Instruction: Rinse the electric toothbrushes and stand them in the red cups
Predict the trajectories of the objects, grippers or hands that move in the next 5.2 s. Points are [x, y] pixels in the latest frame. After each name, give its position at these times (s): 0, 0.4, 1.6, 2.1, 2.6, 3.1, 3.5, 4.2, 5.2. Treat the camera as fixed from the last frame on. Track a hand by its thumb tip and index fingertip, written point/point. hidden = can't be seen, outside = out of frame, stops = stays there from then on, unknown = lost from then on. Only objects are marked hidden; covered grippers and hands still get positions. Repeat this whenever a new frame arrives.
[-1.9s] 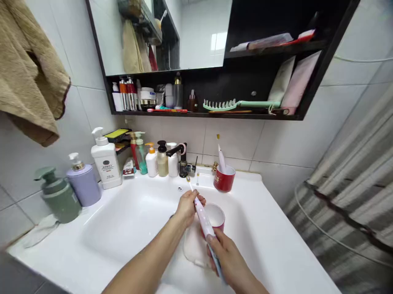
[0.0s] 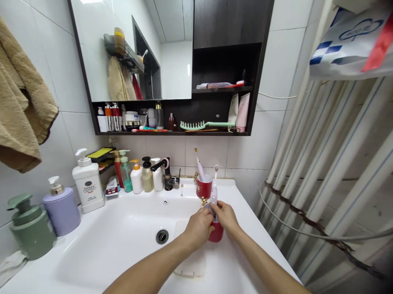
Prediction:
pink and blue electric toothbrush with cartoon print: [214, 197] [229, 175] stops
plain pink and blue electric toothbrush: [201, 171] [201, 171] [190, 212] [199, 215] [191, 239] [190, 240] [188, 239] [194, 234] [191, 227]
red cup with gold handle: [214, 229] [230, 199] [227, 192] stops
red cup with gold handle: [204, 186] [204, 186] [196, 237] [196, 227] stops
white toothbrush head: [216, 172] [229, 157] [225, 156] stops
white toothbrush head with yellow bristles: [196, 154] [196, 154] [183, 185] [181, 181] [173, 197] [170, 198] [170, 199] [181, 191] [186, 192]
left hand: [211, 227]/[216, 228] [229, 198]/[233, 199] [191, 240]/[197, 239] [179, 200]/[184, 200] [179, 204]/[179, 205] [175, 204]/[175, 204] [174, 205]/[174, 204] [183, 197]/[182, 199] [182, 194]/[181, 192]
right hand: [211, 202]/[210, 207] [227, 180]/[225, 184] [188, 216]/[186, 215] [194, 215]/[193, 208] [186, 234]/[182, 236] [184, 234]/[181, 238] [184, 234]/[180, 239] [190, 230]/[187, 234] [191, 227]/[187, 227]

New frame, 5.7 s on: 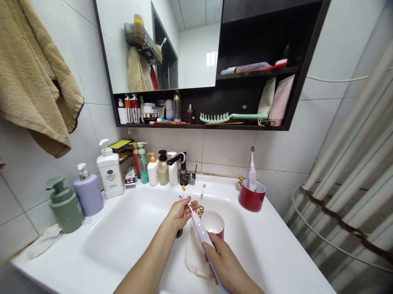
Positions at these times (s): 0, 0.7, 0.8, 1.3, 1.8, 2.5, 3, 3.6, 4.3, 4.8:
plain pink and blue electric toothbrush: [204, 239] [206, 240] [206, 241] [208, 239] [210, 238] [208, 238] [223, 194] [221, 187] [222, 167] [223, 165]
red cup with gold handle: [212, 228] [212, 228] [212, 228] [212, 228] [212, 228] [212, 228] [212, 228] [219, 211] [223, 178] [225, 181]
white toothbrush head: [185, 194] [187, 192] [187, 192] [190, 193] [192, 193] [192, 192] [239, 158] [221, 163] [213, 149] [218, 149]
left hand: [191, 198]/[190, 200] [194, 198]/[195, 201] [195, 197]/[195, 200] [198, 199]/[198, 202] [200, 200]/[200, 204] [200, 199]/[199, 203] [209, 221]/[210, 216] [223, 216]/[224, 215] [232, 185]/[231, 184] [230, 183]/[233, 177]
right hand: [204, 242]/[199, 238] [203, 236]/[201, 241] [203, 237]/[201, 238] [205, 234]/[203, 241] [205, 234]/[205, 241] [205, 232]/[204, 240] [220, 192]/[220, 192] [221, 191]/[221, 192] [235, 183]/[238, 179] [235, 188]/[237, 182]

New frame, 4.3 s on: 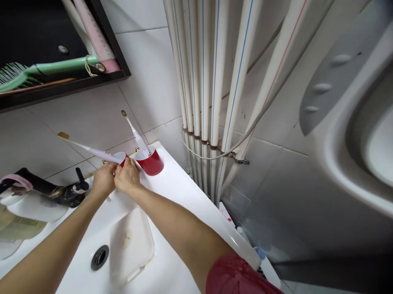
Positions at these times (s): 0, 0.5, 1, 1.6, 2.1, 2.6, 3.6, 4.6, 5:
pink and blue electric toothbrush with cartoon print: [141, 143] [141, 143] [141, 143] [141, 143] [141, 143] [141, 143] [128, 184] [46, 238] [95, 265]
red cup with gold handle: [150, 161] [150, 161] [150, 161] [150, 161] [150, 161] [150, 161] [138, 206] [118, 236] [118, 236]
red cup with gold handle: [119, 163] [123, 165] [126, 168] stops
white toothbrush head: [127, 118] [127, 118] [127, 118] [127, 118] [127, 118] [127, 118] [107, 151] outside [42, 234]
white toothbrush head: [71, 140] [81, 136] [72, 142] stops
left hand: [119, 170]/[122, 168] [114, 170]/[117, 160] [97, 242]/[101, 235] [90, 243]/[95, 231] outside [19, 205]/[66, 232] [99, 216]/[98, 206] outside [31, 256]/[46, 249]
right hand: [119, 167]/[126, 158] [120, 173]/[126, 162] [125, 206]/[131, 194] [122, 187]/[128, 179] outside/[28, 151] unknown

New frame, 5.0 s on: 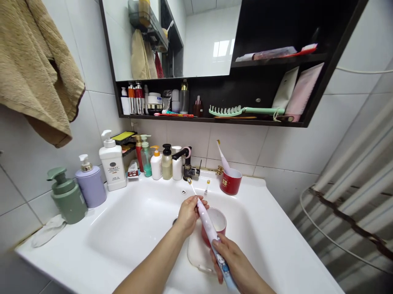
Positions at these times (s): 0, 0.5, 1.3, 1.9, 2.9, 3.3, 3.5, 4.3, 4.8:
pink and blue electric toothbrush with cartoon print: [211, 233] [209, 232] [207, 233] [214, 227] [216, 225] [208, 233] [207, 234] [209, 233] [212, 229]
white toothbrush head: [192, 186] [189, 189] [186, 188] [197, 185] [202, 182] stops
white toothbrush head with yellow bristles: [207, 186] [207, 186] [207, 186] [207, 186] [208, 181] [191, 185] [188, 184] [194, 183] [197, 184]
left hand: [199, 196]/[202, 198] [196, 198]/[197, 198] [193, 197]/[194, 198] [201, 190]/[199, 191] [209, 190]/[208, 191] [195, 191]/[195, 195] [194, 190]/[194, 195] [199, 191]/[199, 196] [202, 192]/[204, 197]
right hand: [212, 237]/[210, 248] [211, 238]/[212, 248] [208, 240]/[210, 250] [217, 235]/[214, 245] [219, 233]/[216, 240] [210, 241]/[211, 256] [208, 242]/[211, 258] [210, 243]/[211, 256] [213, 238]/[213, 250]

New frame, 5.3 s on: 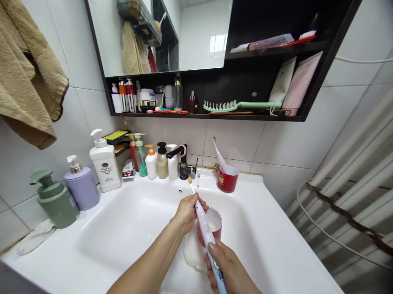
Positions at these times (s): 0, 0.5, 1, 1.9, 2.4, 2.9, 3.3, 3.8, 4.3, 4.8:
pink and blue electric toothbrush with cartoon print: [207, 234] [207, 232] [215, 224] [230, 199] [258, 170] stops
plain pink and blue electric toothbrush: [222, 161] [222, 161] [222, 161] [222, 161] [222, 161] [222, 161] [213, 196] [217, 192] [209, 235] [208, 237]
red cup with gold handle: [210, 226] [210, 226] [210, 226] [234, 233] [260, 196] [256, 190] stops
red cup with gold handle: [227, 179] [227, 179] [227, 179] [227, 179] [227, 179] [230, 181] [219, 221] [213, 227] [213, 222] [213, 222]
white toothbrush head: [216, 143] [216, 143] [216, 143] [216, 143] [216, 143] [216, 143] [205, 170] [228, 154] [198, 187] [191, 187]
white toothbrush head with yellow bristles: [192, 185] [194, 183] [215, 170] [235, 169] [259, 147] stops
left hand: [199, 194]/[200, 200] [201, 192]/[202, 200] [205, 194]/[208, 200] [231, 235]/[236, 235] [264, 194]/[266, 194] [232, 179]/[232, 176] [218, 221]/[222, 221] [208, 231]/[213, 223] [203, 198]/[205, 201] [197, 195]/[197, 197]
right hand: [209, 240]/[207, 251] [207, 239]/[204, 245] [214, 220]/[207, 224] [230, 201]/[227, 207] [259, 173]/[256, 178] [262, 167]/[261, 163] [217, 198]/[216, 190] [217, 189]/[216, 185] [206, 236]/[202, 234] [204, 231]/[201, 240]

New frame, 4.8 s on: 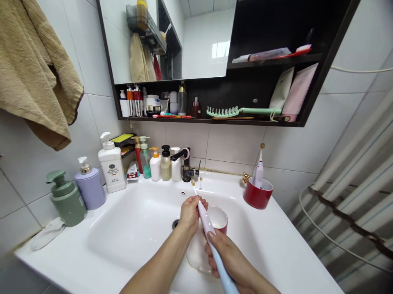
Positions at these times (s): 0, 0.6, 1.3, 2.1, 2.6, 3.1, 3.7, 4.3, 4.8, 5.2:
plain pink and blue electric toothbrush: [211, 238] [209, 237] [203, 245] [217, 225] [210, 233] [211, 236] [212, 235] [214, 236] [223, 197] [217, 207]
white toothbrush head: [201, 183] [201, 183] [201, 183] [201, 183] [194, 183] [197, 186] [200, 190] [202, 188] [236, 155] [218, 174]
white toothbrush head: [195, 189] [193, 188] [186, 197] [204, 180] [210, 184] stops
left hand: [200, 196]/[200, 198] [199, 197]/[199, 199] [187, 193]/[189, 195] [206, 183]/[205, 182] [197, 188]/[199, 192] [202, 193]/[201, 197] [207, 197]/[207, 202] [209, 196]/[208, 201] [211, 202]/[211, 200] [212, 233]/[216, 232]
right hand: [208, 230]/[205, 239] [204, 233]/[203, 239] [203, 241]/[203, 249] [222, 223]/[213, 227] [212, 233]/[208, 238] [208, 233]/[208, 242] [211, 230]/[210, 240] [212, 228]/[211, 238] [223, 191]/[219, 191] [215, 203]/[214, 209]

